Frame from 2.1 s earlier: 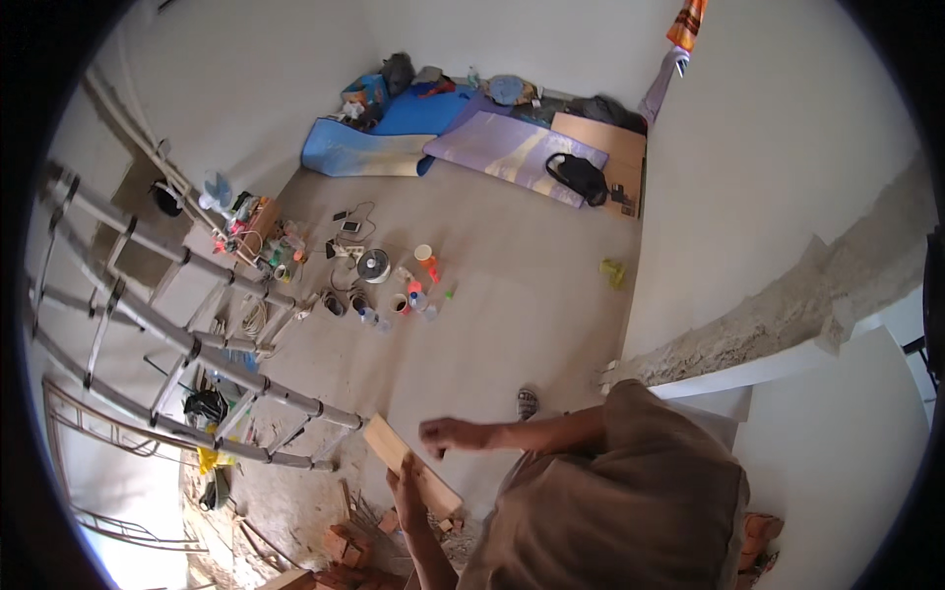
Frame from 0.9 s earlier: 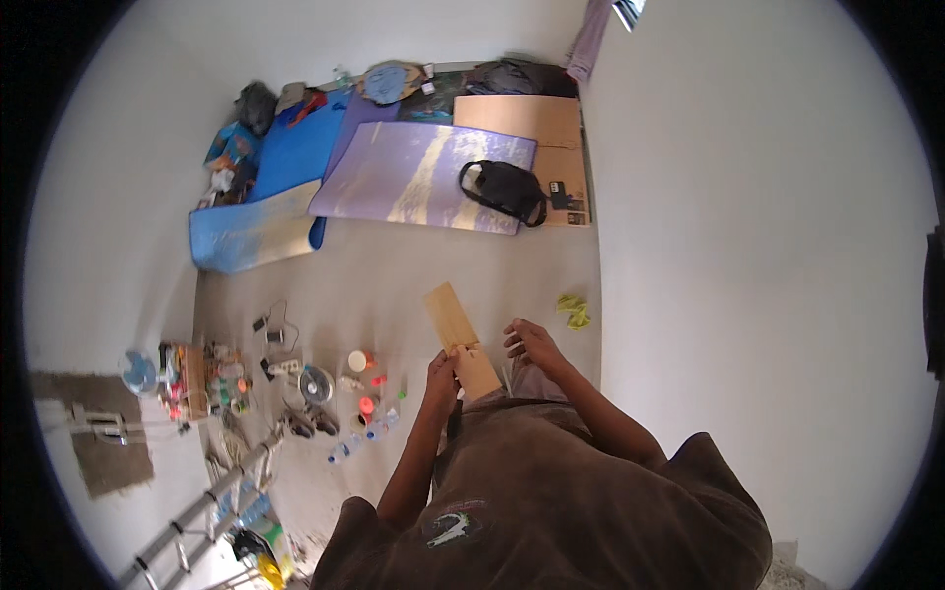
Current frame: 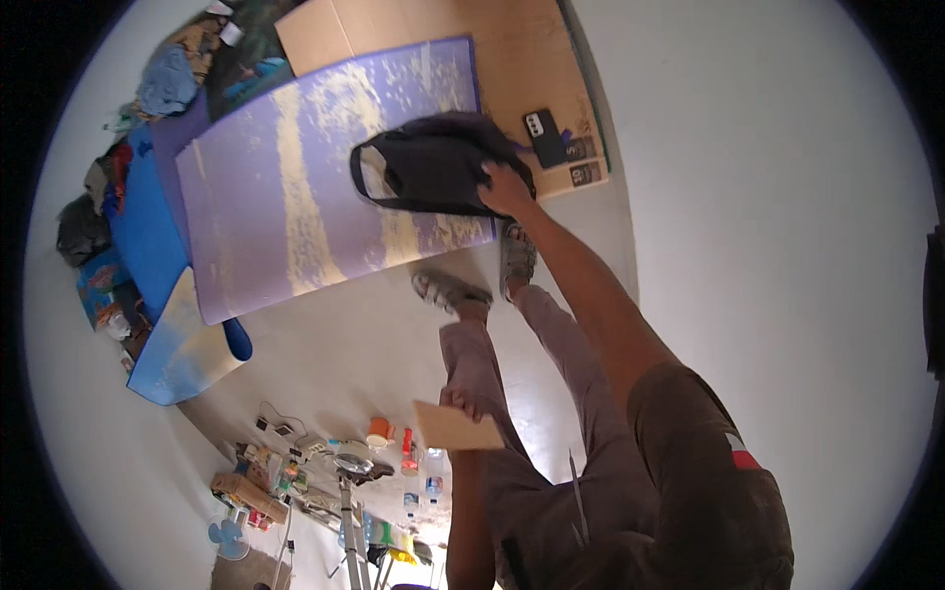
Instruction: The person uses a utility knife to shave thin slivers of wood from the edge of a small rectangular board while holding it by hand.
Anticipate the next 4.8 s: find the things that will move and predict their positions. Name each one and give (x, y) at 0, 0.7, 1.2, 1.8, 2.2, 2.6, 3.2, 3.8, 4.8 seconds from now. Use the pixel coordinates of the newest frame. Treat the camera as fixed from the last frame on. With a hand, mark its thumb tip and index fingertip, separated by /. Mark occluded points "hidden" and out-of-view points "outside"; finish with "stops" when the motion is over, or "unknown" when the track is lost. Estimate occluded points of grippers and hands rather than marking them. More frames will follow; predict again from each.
small rectangular wooden board: (458, 428) (442, 262) (451, 272) (472, 267) (460, 273) (471, 245) (482, 519) outside outside
red utility knife: hidden hidden hidden hidden hidden (474, 169) (504, 371) outside outside
black bag: (440, 165) (448, 173) (448, 179) (455, 178) (452, 180) (445, 170) (429, 180) stops
left hand: (441, 401)/(452, 386) (436, 243)/(432, 209) (442, 243)/(438, 236) (458, 244)/(453, 243) (448, 249)/(443, 248) (449, 216)/(446, 214) (487, 445)/(513, 410) outside outside
right hand: (480, 188)/(485, 162) (466, 233)/(454, 220) (454, 223)/(457, 204) (469, 190)/(469, 193) (465, 195)/(460, 186) (476, 174)/(479, 167) (498, 324)/(493, 296) outside outside

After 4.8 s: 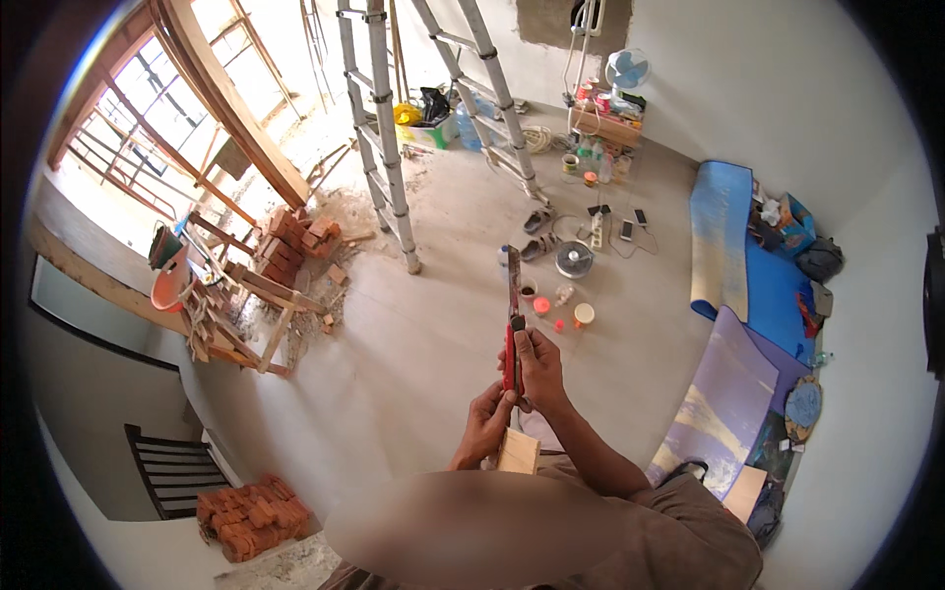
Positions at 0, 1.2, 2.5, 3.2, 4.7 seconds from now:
small rectangular wooden board: (517, 451) (384, 378) (237, 356) (213, 347) (218, 336)
red utility knife: (512, 327) (325, 306) (233, 282) (272, 285) (223, 297)
left hand: (512, 392)/(523, 387) (345, 343)/(355, 337) (244, 332)/(247, 329) (204, 346)/(215, 337) (218, 336)/(221, 333)
right hand: (516, 335)/(507, 341) (325, 315)/(325, 304) (230, 281)/(227, 283) (268, 284)/(271, 283) (220, 300)/(232, 292)

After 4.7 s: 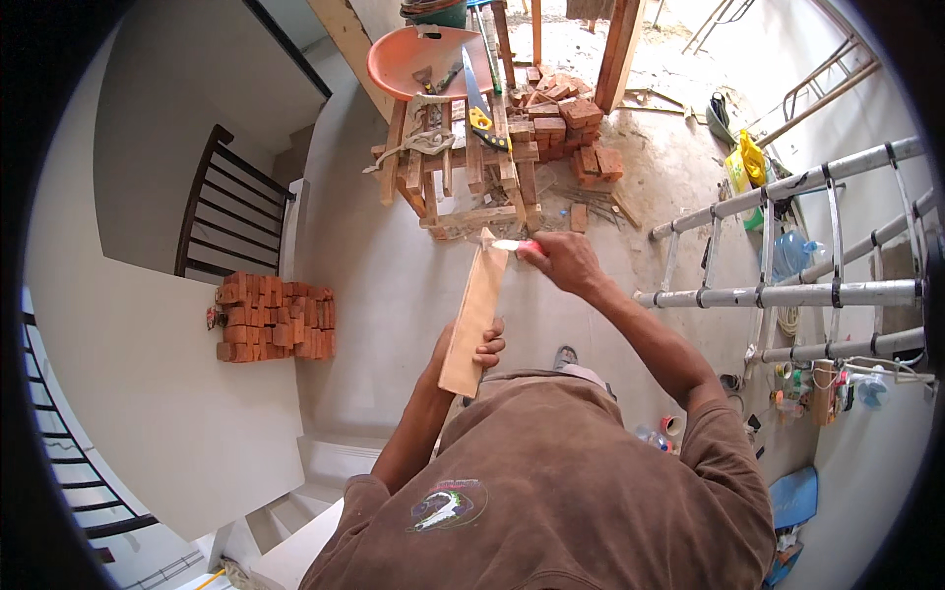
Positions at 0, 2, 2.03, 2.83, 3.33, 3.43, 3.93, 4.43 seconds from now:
small rectangular wooden board: (475, 314) (461, 317) (462, 317) (472, 304) (452, 284) (454, 282) (459, 283) (463, 291)
red utility knife: (524, 248) (515, 240) (515, 239) (519, 218) (499, 311) (500, 308) (501, 294) (526, 235)
left hand: (476, 311)/(486, 320) (459, 310)/(477, 318) (458, 311)/(477, 320) (460, 311)/(464, 301) (438, 281)/(446, 279) (441, 280)/(448, 276) (446, 283)/(451, 276) (452, 293)/(457, 286)
right hand: (519, 253)/(541, 256) (508, 244)/(533, 245) (510, 242)/(533, 242) (498, 233)/(504, 242) (494, 319)/(522, 312) (497, 315)/(524, 306) (503, 294)/(526, 289) (516, 246)/(534, 253)

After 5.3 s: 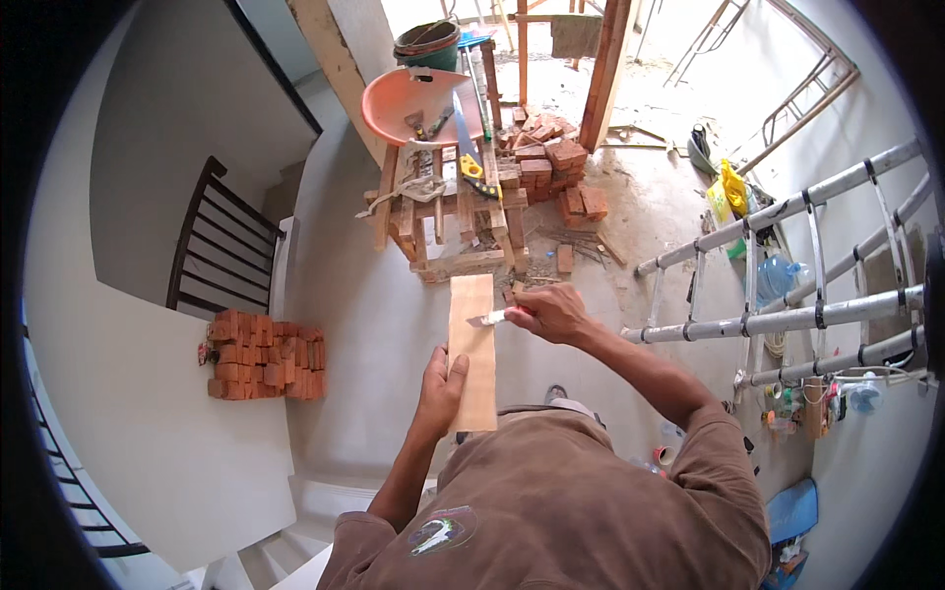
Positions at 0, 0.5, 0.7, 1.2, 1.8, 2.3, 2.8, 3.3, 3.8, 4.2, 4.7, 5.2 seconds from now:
small rectangular wooden board: (472, 353) (479, 357) (467, 363) (492, 370) (479, 373) (462, 353) (477, 358) (364, 383) (455, 361) (412, 306) (423, 305) (457, 339)
red utility knife: (505, 314) (520, 302) (579, 267) (541, 317) (533, 321) (508, 316) (518, 296) (660, 297) (537, 284) (525, 280) (520, 329) (496, 318)
left hand: (464, 355)/(467, 348) (471, 361)/(474, 352) (459, 366)/(463, 355) (485, 366)/(488, 361) (469, 375)/(475, 373) (456, 362)/(456, 348) (469, 358)/(472, 353) (372, 398)/(381, 388) (445, 371)/(448, 358) (381, 349)/(429, 337) (412, 319)/(403, 307) (456, 339)/(447, 330)
right hand: (525, 289)/(529, 288) (534, 287)/(547, 294) (576, 263)/(580, 270) (536, 315)/(554, 316) (527, 319)/(544, 322) (504, 317)/(524, 331) (513, 301)/(532, 294) (626, 290)/(629, 294) (512, 277)/(509, 284) (496, 295)/(498, 301) (495, 345)/(495, 350) (497, 322)/(519, 322)

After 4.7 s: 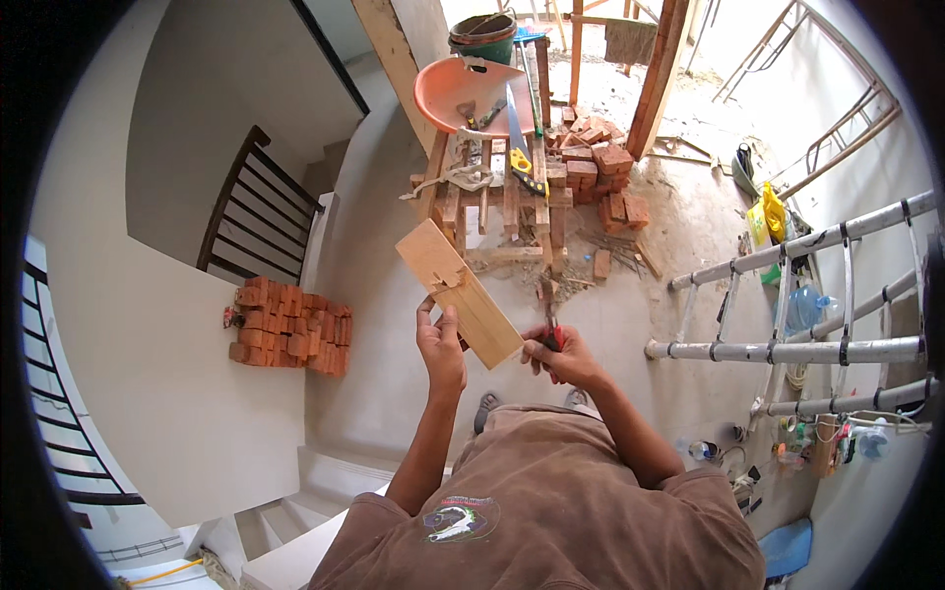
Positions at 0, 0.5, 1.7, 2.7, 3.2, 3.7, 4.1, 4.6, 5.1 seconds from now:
small rectangular wooden board: (459, 294) (489, 331) (499, 360) (495, 368) (471, 380) (494, 356) (496, 359) (489, 374) (499, 360)
red utility knife: (552, 327) (530, 314) (611, 264) (607, 274) (660, 277) (536, 312) (510, 340) (619, 241) (561, 292)
left hand: (447, 306)/(439, 293) (489, 331)/(480, 321) (500, 364)/(494, 352) (499, 370)/(494, 358) (493, 377)/(491, 360) (501, 376)/(505, 349) (504, 379)/(506, 352) (490, 398)/(496, 364) (498, 387)/(506, 362)
right hand: (527, 340)/(525, 345) (531, 318)/(552, 320) (594, 276)/(599, 283) (595, 276)/(600, 280) (671, 281)/(667, 289) (541, 331)/(554, 321) (508, 354)/(539, 338) (602, 256)/(608, 256) (564, 306)/(578, 298)

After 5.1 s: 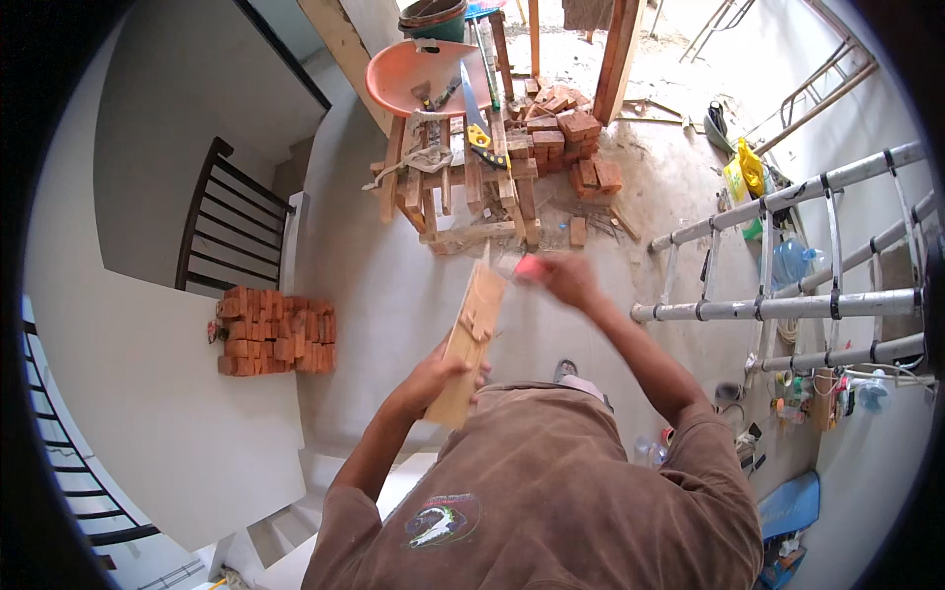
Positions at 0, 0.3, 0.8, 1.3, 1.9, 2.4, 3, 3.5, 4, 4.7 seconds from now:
small rectangular wooden board: (467, 344) (461, 360) (471, 330) (469, 349) (473, 348) (481, 348) (510, 352) (518, 248) (381, 169) (378, 112)
red utility knife: (526, 267) (513, 295) (536, 293) (510, 315) (526, 293) (521, 300) (650, 278) (606, 255) (502, 188) (462, 122)
left hand: (467, 372)/(475, 345) (464, 380)/(472, 357) (477, 368)/(451, 327) (461, 342)/(460, 326) (463, 342)/(461, 323) (473, 344)/(471, 324) (505, 357)/(498, 328) (552, 323)/(538, 312) (385, 153)/(388, 137) (371, 101)/(382, 89)
right hand: (530, 280)/(545, 271) (521, 291)/(538, 286) (516, 292)/(515, 305) (510, 318)/(527, 322) (519, 310)/(545, 308) (528, 298)/(546, 291) (640, 278)/(631, 293) (583, 248)/(576, 257) (499, 185)/(515, 199) (460, 124)/(485, 128)

